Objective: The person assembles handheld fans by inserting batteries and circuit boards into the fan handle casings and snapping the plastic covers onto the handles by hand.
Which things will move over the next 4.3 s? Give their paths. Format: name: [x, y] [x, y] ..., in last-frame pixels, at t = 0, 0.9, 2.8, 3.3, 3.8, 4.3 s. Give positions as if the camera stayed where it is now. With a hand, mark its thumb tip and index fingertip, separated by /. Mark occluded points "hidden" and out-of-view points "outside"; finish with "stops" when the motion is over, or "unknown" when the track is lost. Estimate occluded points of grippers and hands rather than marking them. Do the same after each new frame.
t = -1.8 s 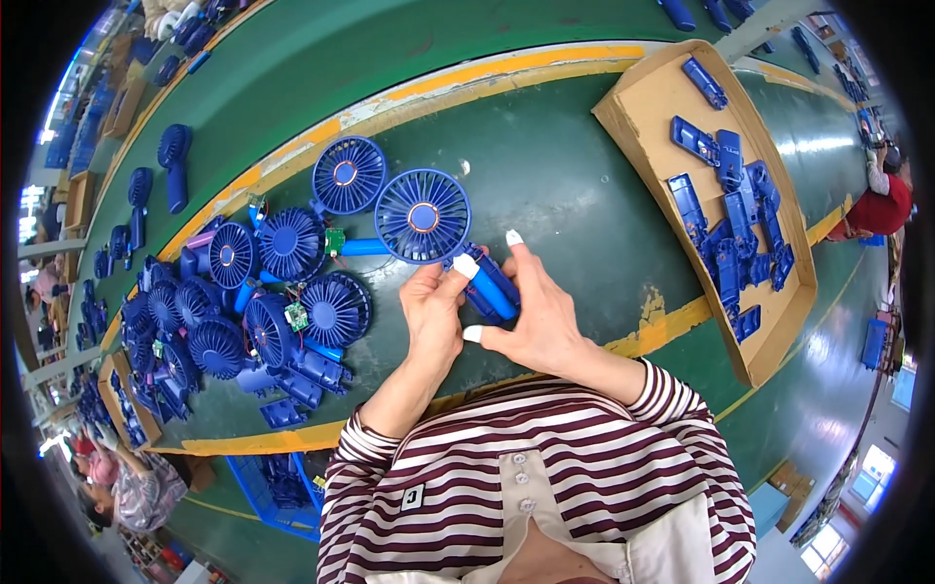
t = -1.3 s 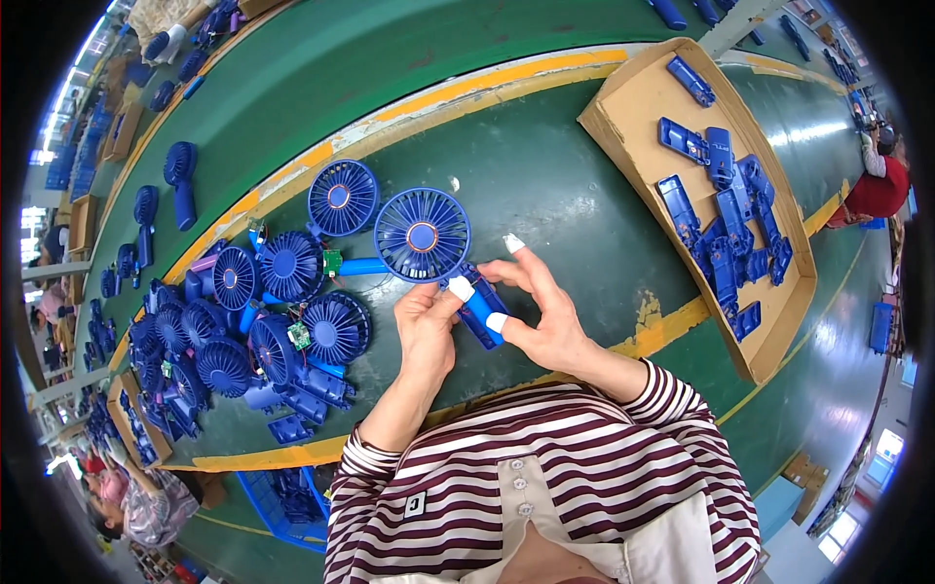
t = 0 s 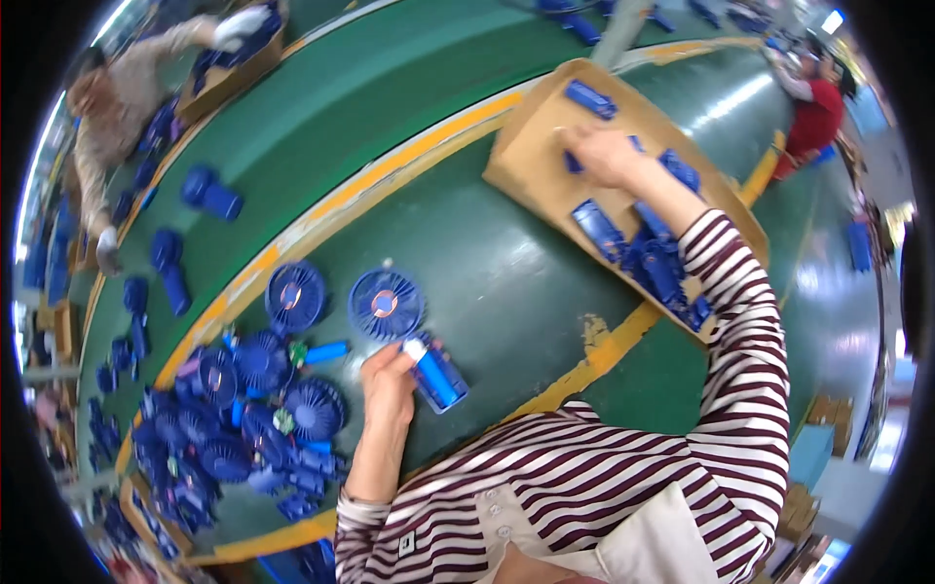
blue handle cover with logo: [574, 158] [418, 346] [409, 380] [420, 368] [425, 368] [413, 372]
left hand: [416, 354]/[423, 340] [429, 349]/[434, 335] [422, 339]/[433, 338] [413, 341]/[429, 333] [409, 362]/[418, 336] [433, 361]/[427, 327]
right hand: [586, 160]/[563, 133] [464, 348]/[447, 298] [445, 395]/[447, 339] [441, 384]/[452, 392] [440, 396]/[457, 381] [435, 386]/[442, 363]

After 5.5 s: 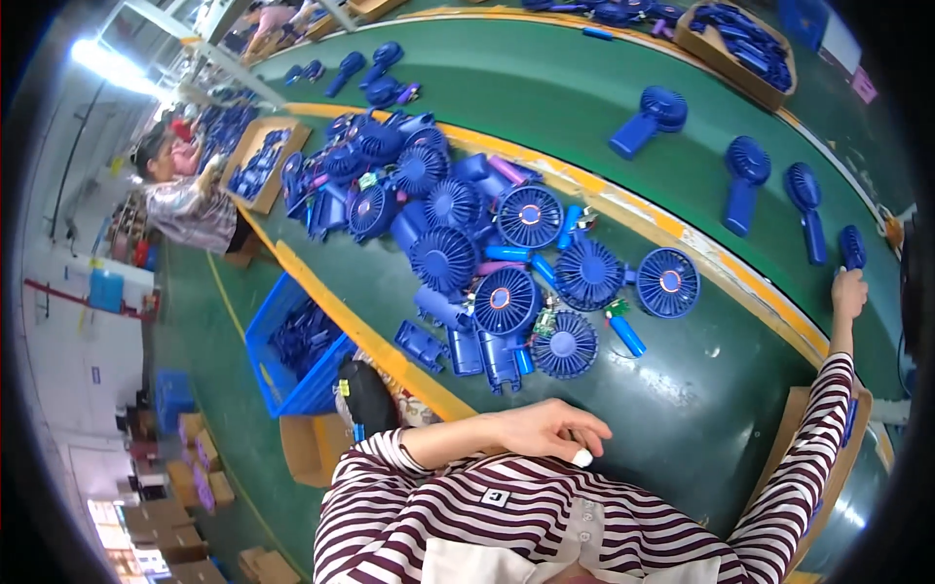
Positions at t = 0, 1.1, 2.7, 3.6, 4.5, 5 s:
blue handheld fan with blue battery: [852, 253] [889, 401] stops
round blue fan head: [443, 258] [424, 258] [728, 383] [714, 318] [733, 331] [714, 408]
blue handle casing: [421, 346] [405, 336] [653, 418] [659, 384] [670, 403] [634, 432]
purple battery with wired circuit board: hidden hidden [693, 449] [668, 439] [674, 453] [648, 486]
left hand: [585, 459]/[612, 435] [406, 343]/[397, 335] [658, 419]/[679, 402] [684, 358]/[678, 360] [700, 370]/[697, 376] [678, 416]/[671, 423]
right hand: [844, 269]/[855, 275] [423, 279]/[429, 211] [733, 397]/[752, 362] [665, 415]/[666, 411] [640, 458]/[639, 449] [656, 463]/[664, 454]

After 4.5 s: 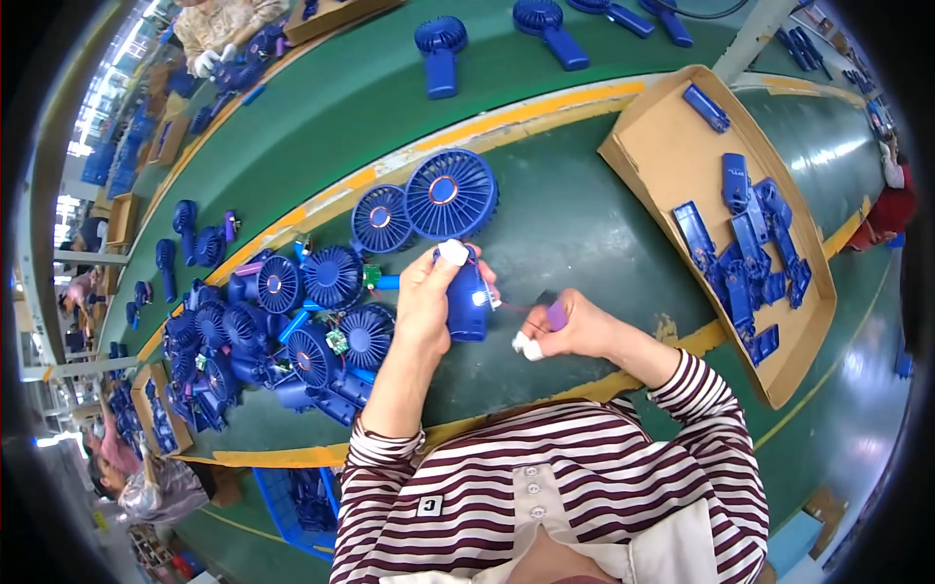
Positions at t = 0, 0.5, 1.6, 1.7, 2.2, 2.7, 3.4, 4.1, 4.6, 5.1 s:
round blue fan head: [450, 194] [531, 253] [510, 239] [507, 239] [503, 239] [504, 241] [502, 251] [502, 252] stops
blue handle casing: [466, 299] [487, 341] [526, 330] [525, 328] [523, 329] [526, 331] [523, 341] stops
purple battery with wired circuit board: [555, 315] [548, 367] [555, 304] [552, 294] [551, 292] [544, 321] [526, 344] stops
left hand: [460, 249]/[476, 252] [511, 292]/[521, 300] [495, 279]/[518, 277] [498, 278]/[526, 277] [496, 275]/[527, 273] [498, 285]/[520, 279] [514, 315]/[521, 304] [515, 312]/[522, 303] [516, 315]/[524, 307] [510, 318]/[520, 307]
right hand: [528, 350]/[521, 344] [535, 343]/[524, 333] [546, 293]/[536, 282] [544, 294]/[536, 280] [545, 293]/[532, 280] [547, 305]/[537, 292] [540, 329]/[537, 315] [539, 328]/[534, 313] [539, 329]/[535, 316] [542, 322]/[534, 309]

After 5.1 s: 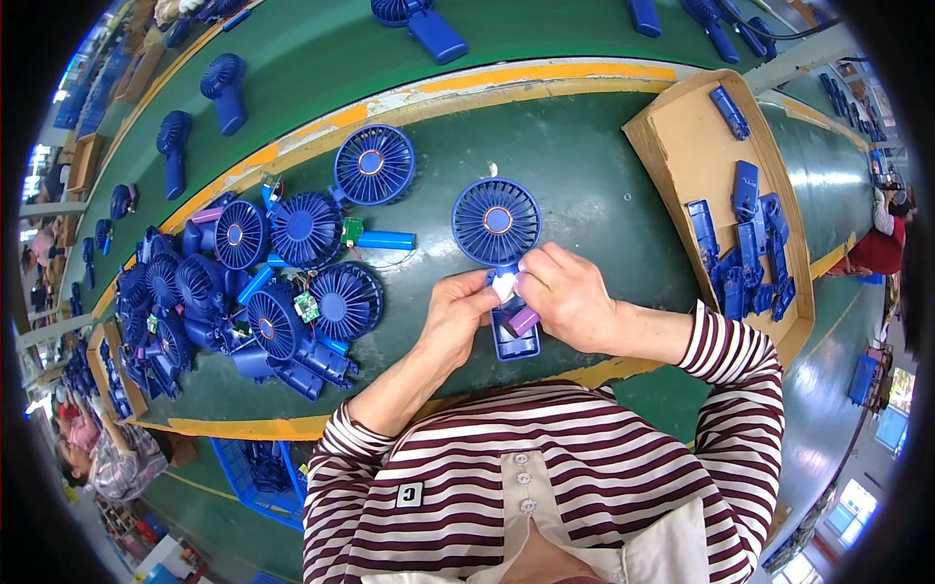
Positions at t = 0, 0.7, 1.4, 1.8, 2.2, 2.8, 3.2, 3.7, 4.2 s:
round blue fan head: [495, 222] [493, 218] [475, 205] [477, 202] [477, 204] [478, 206] [451, 201] [430, 193] [438, 192]
blue handle casing: [513, 320] [510, 317] [500, 302] [500, 301] [500, 299] [506, 305] [508, 283] [504, 265] [509, 277]
purple battery with wired circuit board: [523, 318] [522, 312] [532, 283] [508, 300] [499, 288] [504, 305] [506, 287] [502, 269] [504, 278]
left hand: [501, 290]/[513, 279] [505, 280]/[510, 273] [486, 267]/[500, 258] [491, 263]/[503, 259] [493, 264]/[503, 260] [496, 267]/[504, 260] [490, 257]/[498, 246] [476, 241]/[478, 225] [475, 251]/[475, 231]
right hand: [538, 299]/[533, 285] [532, 295]/[531, 287] [554, 308]/[539, 266] [524, 352]/[516, 324] [510, 342]/[501, 315] [513, 342]/[523, 281] [509, 324]/[533, 262] [502, 289]/[540, 223] [510, 291]/[525, 230]

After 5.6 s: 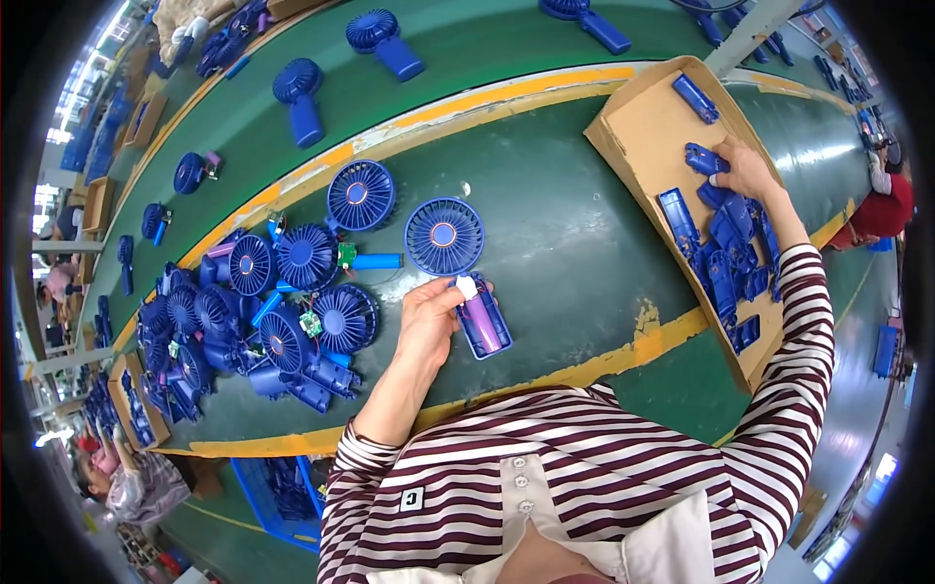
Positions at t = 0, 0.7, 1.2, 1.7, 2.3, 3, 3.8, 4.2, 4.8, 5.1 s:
round blue fan head: [444, 237] [461, 228] [468, 228] [473, 231] [465, 234] [436, 241] [441, 241] [442, 237] [447, 224] [419, 62]
blue handle casing: [482, 318] [499, 311] [499, 306] [504, 305] [505, 312] [481, 319] [492, 324] [493, 311] [502, 295] [471, 94]
blue handle cover with logo: [726, 166] [501, 313] [492, 299] [497, 298] [502, 310] [486, 315] [495, 321] [495, 307] [503, 293] [467, 93]
left hand: [466, 286]/[475, 280] [426, 261]/[478, 272] [423, 260]/[481, 262] [431, 261]/[482, 263] [478, 269]/[486, 273] [472, 277]/[485, 272] [480, 286]/[487, 270] [488, 301]/[486, 262] [484, 281]/[482, 247] [474, 304]/[476, 270]
right hand: [719, 183]/[715, 155] [525, 351]/[519, 292] [494, 332]/[496, 278] [488, 323]/[500, 274] [486, 338]/[505, 275] [493, 334]/[504, 340] [484, 322]/[483, 303] [490, 320]/[488, 286] [483, 300]/[486, 290] [440, 110]/[449, 85]

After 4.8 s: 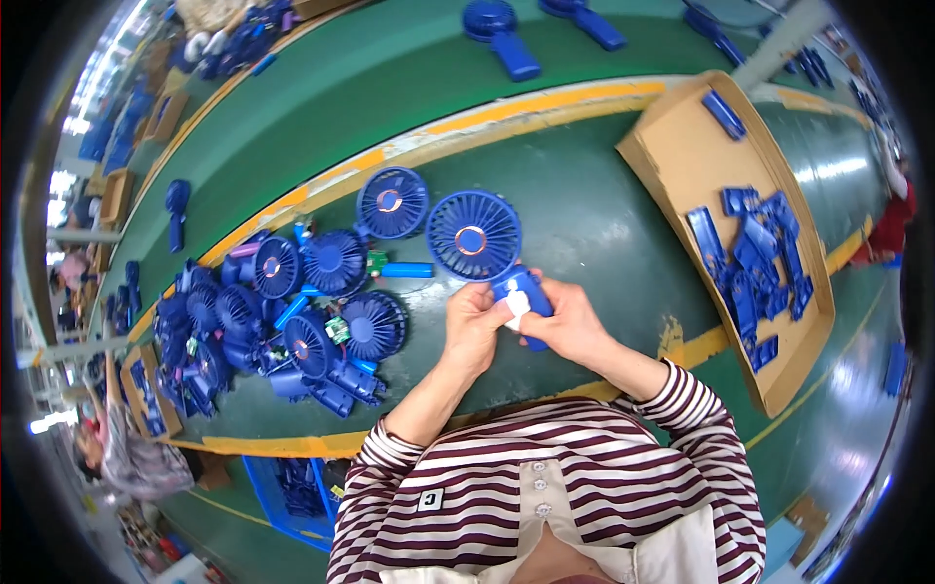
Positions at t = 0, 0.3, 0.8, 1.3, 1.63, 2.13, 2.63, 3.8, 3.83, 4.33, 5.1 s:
round blue fan head: [473, 234] [447, 68] [455, 40] [475, 29] stops
blue handle casing: [526, 307] [499, 102] [495, 56] [525, 53] stops
blue handle cover with logo: [527, 305] [498, 101] [494, 55] [525, 51] stops
round blue fan head: [392, 203] [392, 203] [392, 203] [392, 203] [391, 206] [482, 236] [513, 260] [457, 223] [456, 221] [460, 182] [515, 255]
blue battery with wired circuit board: [406, 270] [406, 270] [406, 270] [406, 270] [406, 270] [407, 280] [537, 340] [537, 340] [537, 340] [536, 327] [538, 368]
blue handle casing: hidden hidden hidden hidden [226, 363] [341, 364] [492, 343] [481, 310] [484, 310] [491, 301] [478, 343]
left hand: [516, 298]/[514, 262] [505, 319]/[507, 285] [432, 385]/[433, 359] [250, 374]/[239, 340] [233, 376]/[212, 352] [316, 346]/[342, 320] [501, 329]/[510, 301] [472, 262]/[482, 268] [471, 261]/[481, 266] [474, 253]/[492, 249] [497, 292]/[512, 296]
right hand: [513, 316]/[516, 305] [474, 121]/[484, 96] [450, 105]/[454, 66] [441, 234]/[435, 164] [400, 227]/[409, 158] [500, 260]/[479, 164] [522, 263]/[497, 215] [522, 307]/[521, 292] [521, 307]/[519, 291] [560, 300]/[491, 266] [525, 344]/[515, 333]

